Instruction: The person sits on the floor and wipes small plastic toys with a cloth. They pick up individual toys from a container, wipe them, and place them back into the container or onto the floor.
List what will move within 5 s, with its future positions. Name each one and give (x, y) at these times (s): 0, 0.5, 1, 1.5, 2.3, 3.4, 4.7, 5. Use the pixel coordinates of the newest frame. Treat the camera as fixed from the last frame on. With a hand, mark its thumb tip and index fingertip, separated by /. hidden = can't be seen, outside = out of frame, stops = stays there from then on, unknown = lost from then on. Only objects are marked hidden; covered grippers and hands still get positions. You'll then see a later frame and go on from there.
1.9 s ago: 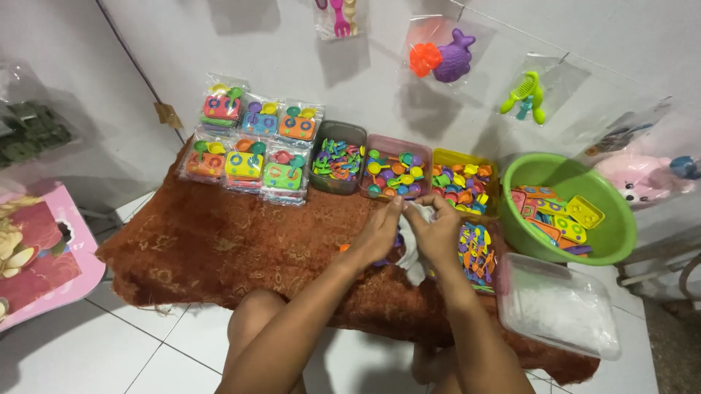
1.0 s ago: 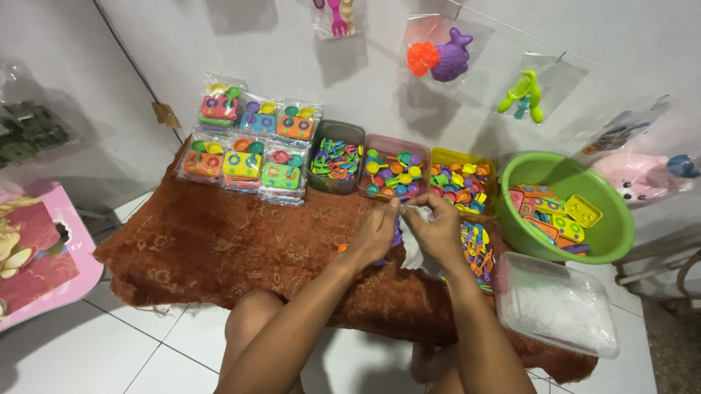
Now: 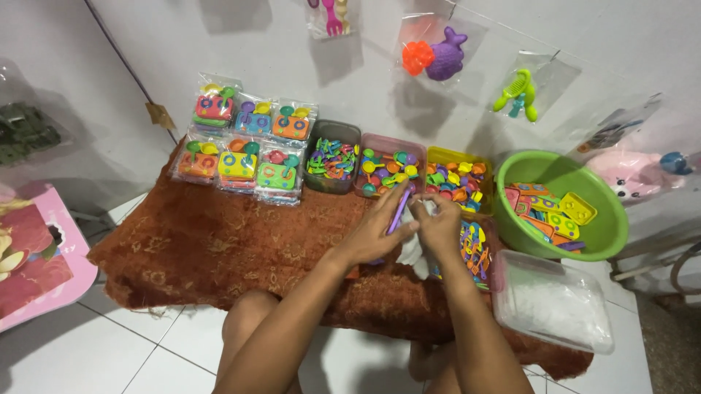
purple and white cloth: (414, 232) (412, 224) (421, 230) (434, 238) (468, 242) (524, 247) (382, 213) (345, 186)
purple toy stove: (399, 211) (397, 208) (385, 200) (376, 196) (382, 245) (546, 212) (533, 213) (533, 213)
left hand: (415, 228)/(408, 181) (416, 222)/(408, 185) (384, 169)/(400, 179) (376, 189)/(376, 169) (392, 235)/(380, 204) (544, 223)/(551, 191) (331, 174)/(371, 174) (297, 159)/(327, 155)
right hand: (413, 206)/(410, 201) (401, 212)/(409, 212) (417, 200)/(422, 198) (438, 203)/(442, 198) (481, 209)/(489, 206) (521, 241)/(526, 231) (428, 199)/(424, 187) (421, 185)/(424, 183)

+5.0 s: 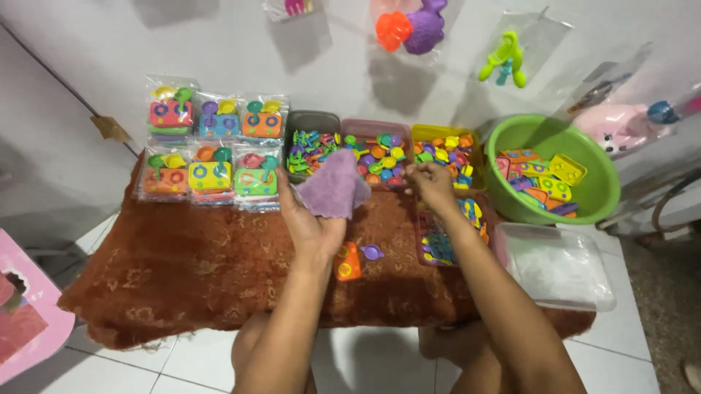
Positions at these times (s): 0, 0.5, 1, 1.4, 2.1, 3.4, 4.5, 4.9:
purple and white cloth: (333, 187) (340, 186) (342, 182) (362, 171) (383, 182) (400, 189) (401, 196) (399, 201)
small yellow toy pan: hidden hidden (402, 149) (385, 176) hidden hidden hidden (394, 183)
left hand: (276, 167)/(308, 156) (305, 173)/(316, 165) (315, 169)/(325, 164) (322, 173)/(344, 152) (376, 176)/(369, 153) (393, 197)/(398, 178) (380, 194)/(377, 164) (379, 184)/(395, 195)
right hand: (410, 170)/(413, 167) (389, 172)/(385, 171) (397, 157)/(411, 138) (379, 187)/(398, 154) (411, 185)/(430, 151) (411, 192)/(405, 185) (399, 192)/(404, 187) (405, 206)/(402, 182)

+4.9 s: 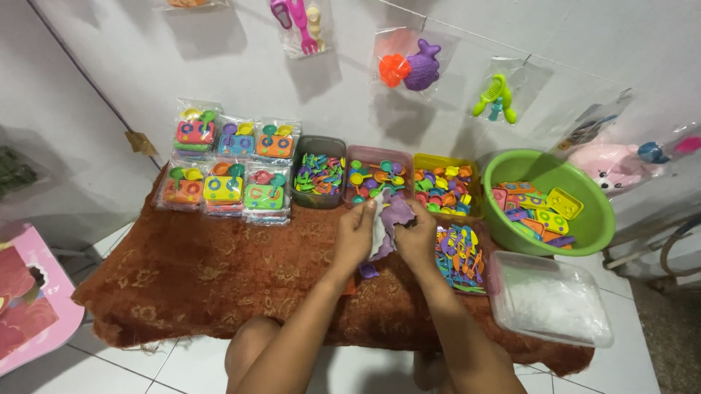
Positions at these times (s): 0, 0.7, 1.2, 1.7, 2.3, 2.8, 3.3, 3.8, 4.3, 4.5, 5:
left hand: (371, 204)/(385, 214) (381, 211)/(380, 211) (390, 216)/(394, 218) (383, 216)/(393, 227) (381, 216)/(393, 218) (380, 215)/(386, 213) (386, 218)/(383, 207) (378, 216)/(375, 201) (375, 211)/(375, 199) (380, 211)/(366, 190) (382, 213)/(379, 211)
right hand: (395, 227)/(393, 204) (385, 220)/(388, 212) (393, 215)/(396, 213) (393, 212)/(393, 213) (395, 216)/(394, 211) (392, 217)/(391, 211) (393, 226)/(400, 207) (394, 223)/(390, 203) (397, 206)/(396, 194) (394, 207)/(399, 195) (394, 218)/(400, 211)

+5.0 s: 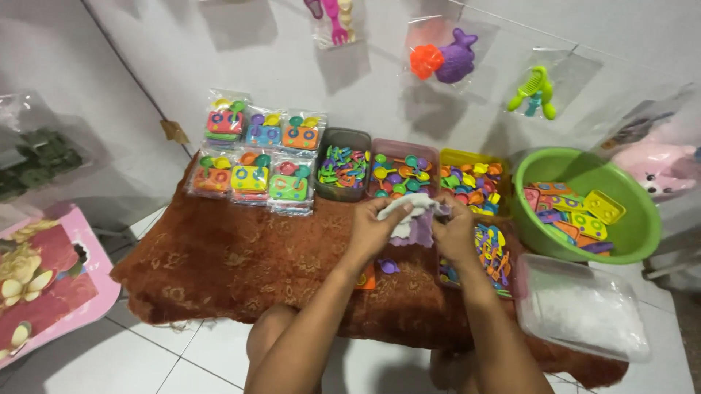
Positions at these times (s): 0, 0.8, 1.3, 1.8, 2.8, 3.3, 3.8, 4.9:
purple and white cloth: (412, 218) (412, 195) (417, 203) (402, 194) (409, 211) (416, 209) (416, 214) (412, 221)
small yellow toy pan: hidden (408, 179) (414, 197) (398, 175) hidden hidden hidden hidden
left hand: (409, 211)/(406, 208) (395, 201)/(391, 194) (396, 203)/(394, 201) (381, 197)/(378, 184) (395, 214)/(398, 203) (401, 218)/(406, 210) stops
right hand: (421, 216)/(427, 209) (437, 200)/(430, 193) (438, 198)/(430, 197) (430, 194)/(433, 201) (420, 202)/(440, 191) (422, 207)/(430, 195) (431, 209)/(429, 206) (427, 214)/(426, 208)

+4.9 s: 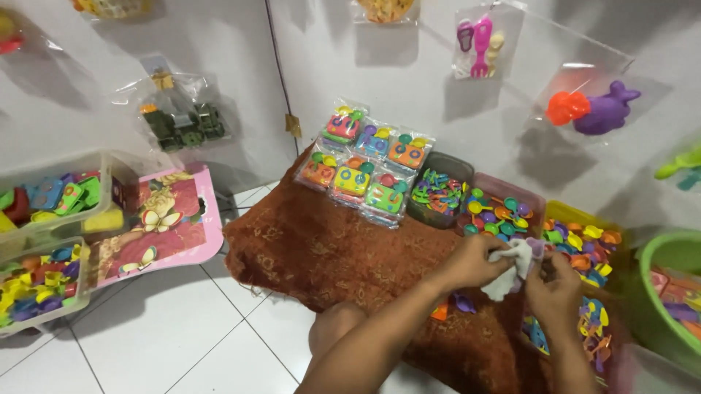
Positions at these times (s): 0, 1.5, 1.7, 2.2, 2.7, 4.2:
right hand: (533, 264)/(532, 258) (539, 266)/(543, 266) (540, 267)/(547, 268) (524, 279)/(521, 260) (520, 269)/(518, 258) (526, 256)/(530, 250)

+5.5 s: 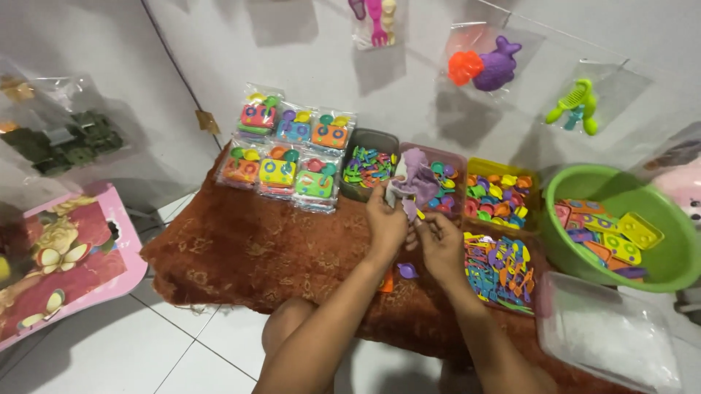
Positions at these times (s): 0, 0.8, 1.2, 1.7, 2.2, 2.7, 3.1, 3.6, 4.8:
purple and white cloth: (411, 181) (427, 210) stops
small yellow toy pan: (419, 213) hidden hidden hidden hidden hidden (439, 221) stops
left hand: (407, 208)/(404, 180) (418, 216)/(418, 190) (408, 213)/(411, 191) (415, 225)/(422, 189) (408, 220)/(415, 194) (409, 222)/(415, 196) (420, 226)/(422, 191) (410, 222)/(414, 192) (415, 222)/(418, 195)
right hand: (416, 222)/(413, 220) (444, 217)/(442, 218) (437, 224)/(436, 227) (442, 221)/(443, 223) (431, 224)/(433, 229) (431, 225)/(433, 230) (435, 223)/(438, 226) (433, 223)/(435, 227) (438, 222)/(442, 227)

